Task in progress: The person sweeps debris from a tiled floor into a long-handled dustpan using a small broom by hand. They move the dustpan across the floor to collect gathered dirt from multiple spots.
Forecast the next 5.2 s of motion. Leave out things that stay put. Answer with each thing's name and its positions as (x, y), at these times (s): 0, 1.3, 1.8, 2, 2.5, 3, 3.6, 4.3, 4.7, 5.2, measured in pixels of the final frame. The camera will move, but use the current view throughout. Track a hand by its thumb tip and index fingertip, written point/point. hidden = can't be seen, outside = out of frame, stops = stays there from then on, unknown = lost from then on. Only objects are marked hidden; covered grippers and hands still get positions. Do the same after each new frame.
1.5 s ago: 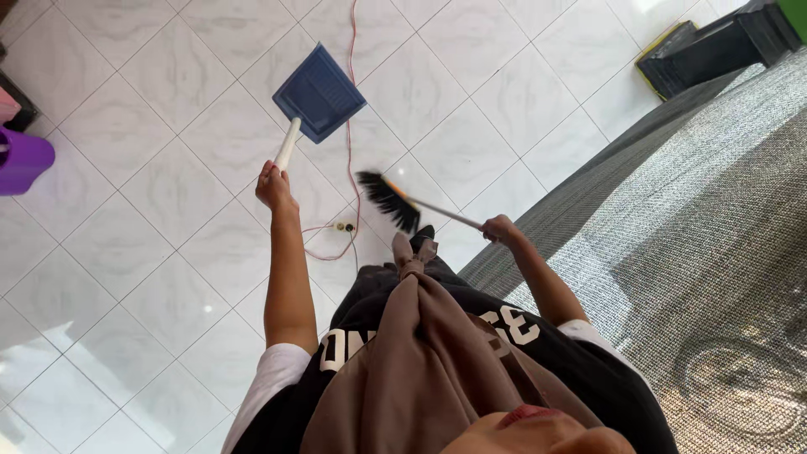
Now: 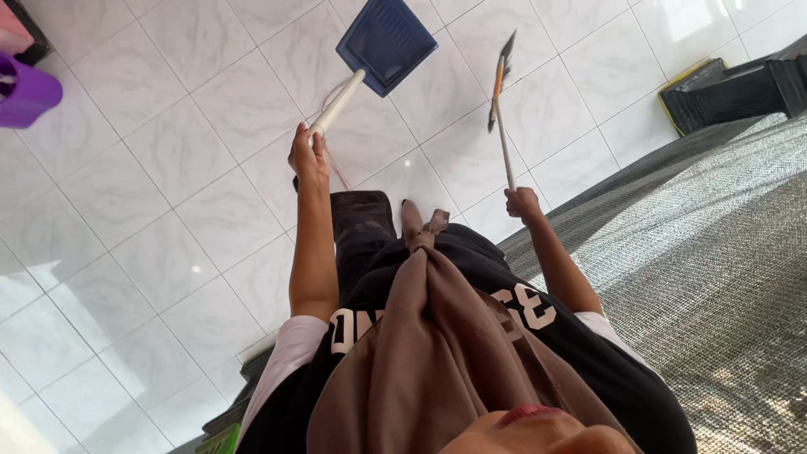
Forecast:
blue dustpan with long white handle: (385, 48) outside outside outside outside outside outside outside outside outside
small broom with orange head and black bristles: (499, 82) (279, 24) outside outside outside (554, 9) (444, 0) (516, 114) (498, 83) (642, 10)
left hand: (305, 130)/(302, 125) (144, 30)/(148, 31) outside outside outside outside outside outside outside outside
right hand: (500, 186)/(502, 197) (348, 123)/(351, 129) (410, 26)/(411, 33) (413, 28)/(424, 37) outside (451, 77)/(446, 78) (432, 11)/(434, 18) (445, 125)/(440, 124) (474, 90)/(478, 96) (523, 118)/(521, 121)

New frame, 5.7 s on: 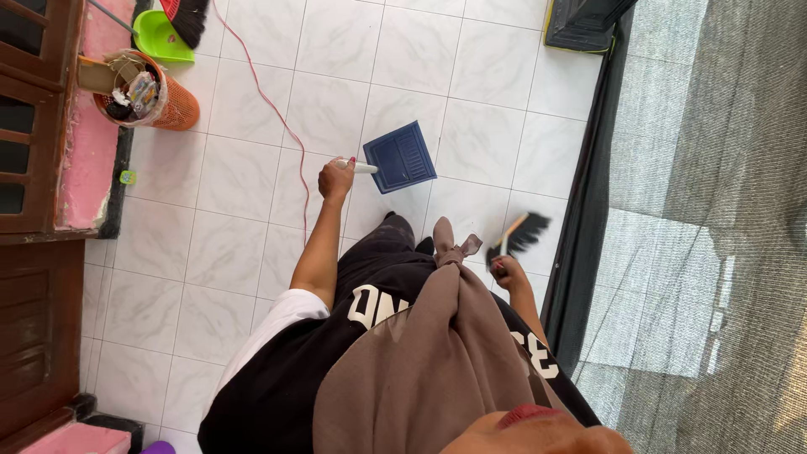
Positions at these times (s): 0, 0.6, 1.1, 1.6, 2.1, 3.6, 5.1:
blue dustpan with long white handle: (397, 159) (408, 137) (428, 95) (427, 76) (466, 67) outside (408, 113)
small broom with orange head and black bristles: (514, 233) (565, 124) (526, 132) (587, 21) (602, 89) outside (460, 155)
left hand: (355, 159)/(342, 158) (384, 128)/(371, 129) (395, 90)/(383, 92) (404, 72)/(390, 75) (439, 72)/(424, 79) (459, 7)/(450, 30) (422, 197)/(420, 201)
right hand: (494, 254)/(499, 256) (538, 242)/(538, 243) (513, 180)/(509, 181) (578, 154)/(581, 156) (594, 138)/(594, 136) (647, 15)/(644, 31) (560, 144)/(564, 146)

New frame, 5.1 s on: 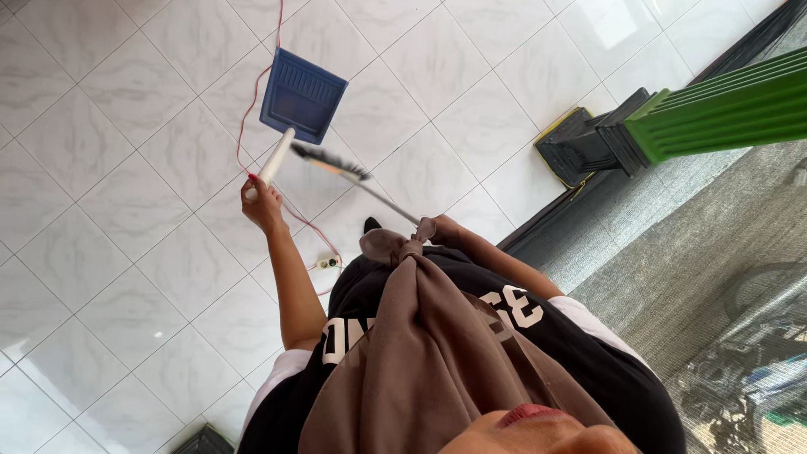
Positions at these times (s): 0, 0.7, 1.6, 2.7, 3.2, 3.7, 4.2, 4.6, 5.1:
blue dustpan with long white handle: (301, 98) (291, 103) (255, 18) outside outside outside outside outside outside
small broom with orange head and black bristles: (338, 170) (431, 95) (400, 41) outside outside outside (500, 175) (452, 67) (554, 44)
left hand: (253, 175)/(257, 179) (228, 166)/(234, 170) (198, 93)/(204, 103) outside/(128, 18) outside outside outside outside outside
right hand: (420, 227)/(425, 231) (417, 189)/(423, 194) (426, 99)/(427, 104) (371, 29)/(374, 31) (303, 35)/(306, 40) (408, 41)/(406, 44) (462, 147)/(465, 146) (447, 73)/(452, 78) (482, 128)/(484, 136)

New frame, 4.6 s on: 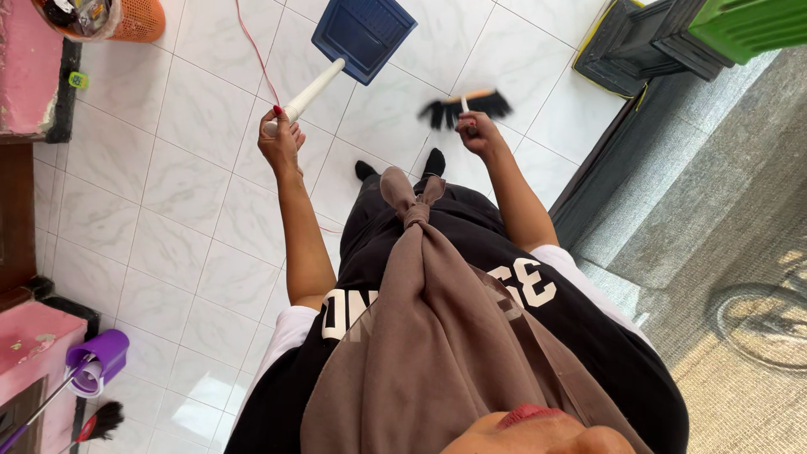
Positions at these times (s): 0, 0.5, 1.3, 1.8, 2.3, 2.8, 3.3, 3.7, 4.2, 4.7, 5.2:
blue dustpan with long white handle: (361, 37) (389, 4) outside outside outside outside outside outside outside outside outside
small broom with orange head and black bristles: (465, 103) (575, 30) outside outside outside outside outside outside outside outside outside
left hand: (278, 107)/(282, 110) (312, 55)/(313, 64) outside outside outside outside outside outside outside outside outside
right hand: (463, 111)/(470, 115) (521, 156)/(526, 164) (539, 2)/(540, 4) outside outside outside outside outside outside outside outside

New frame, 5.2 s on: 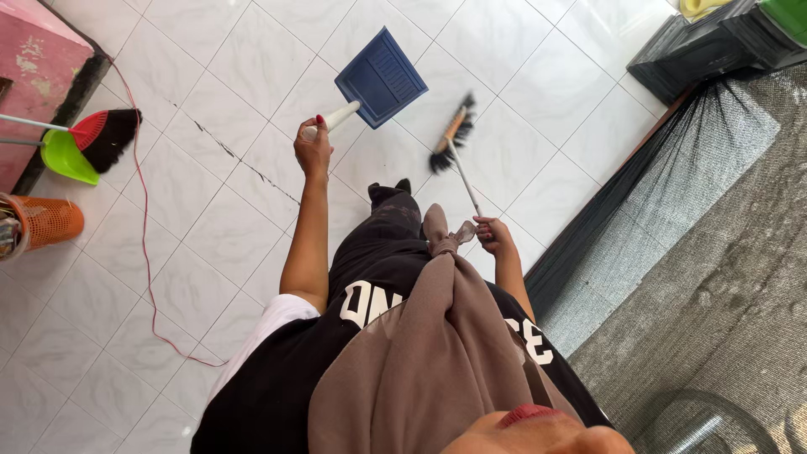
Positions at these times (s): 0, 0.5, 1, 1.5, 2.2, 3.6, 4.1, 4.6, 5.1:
blue dustpan with long white handle: (378, 81) (425, 31) outside outside outside outside outside (439, 6) (420, 117)
small broom with orange head and black bristles: (451, 132) (615, 115) (531, 80) outside outside outside outside outside (461, 87)
left hand: (322, 114)/(322, 123) (370, 53)/(368, 66) outside outside outside outside outside (503, 80)/(500, 87) (489, 170)/(484, 174)
right hand: (475, 213)/(479, 216) (562, 194)/(565, 199) (511, 146)/(506, 145) (604, 96)/(600, 99) (605, 50)/(601, 50) outside outside outside outside

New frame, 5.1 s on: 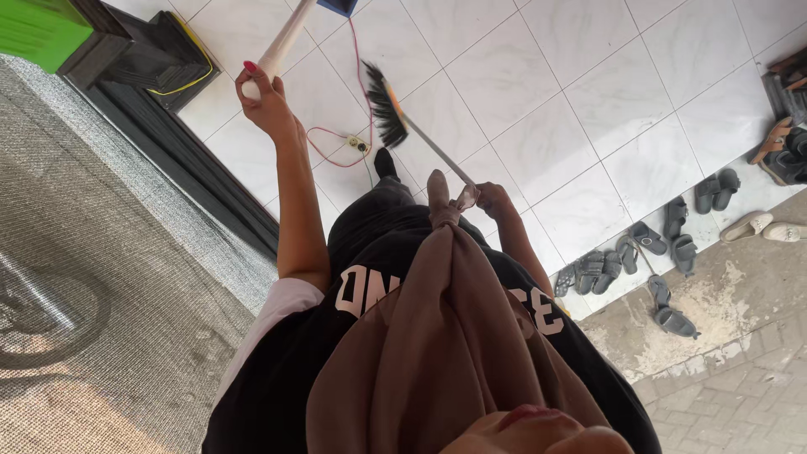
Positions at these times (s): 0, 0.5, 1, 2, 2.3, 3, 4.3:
blue dustpan with long white handle: (330, 5) outside outside outside outside outside (749, 63)
small broom with orange head and black bristles: (391, 106) (461, 14) outside (607, 174) (485, 245) (633, 134) (736, 246)
left hand: (248, 67)/(255, 69) (182, 72)/(194, 78) (168, 52)/(179, 61) outside outside outside outside
right hand: (474, 192)/(473, 193) (451, 138)/(451, 143) (431, 42)/(434, 50) (551, 162)/(550, 161) (511, 182)/(510, 183) (557, 161)/(558, 160) (605, 252)/(606, 252)

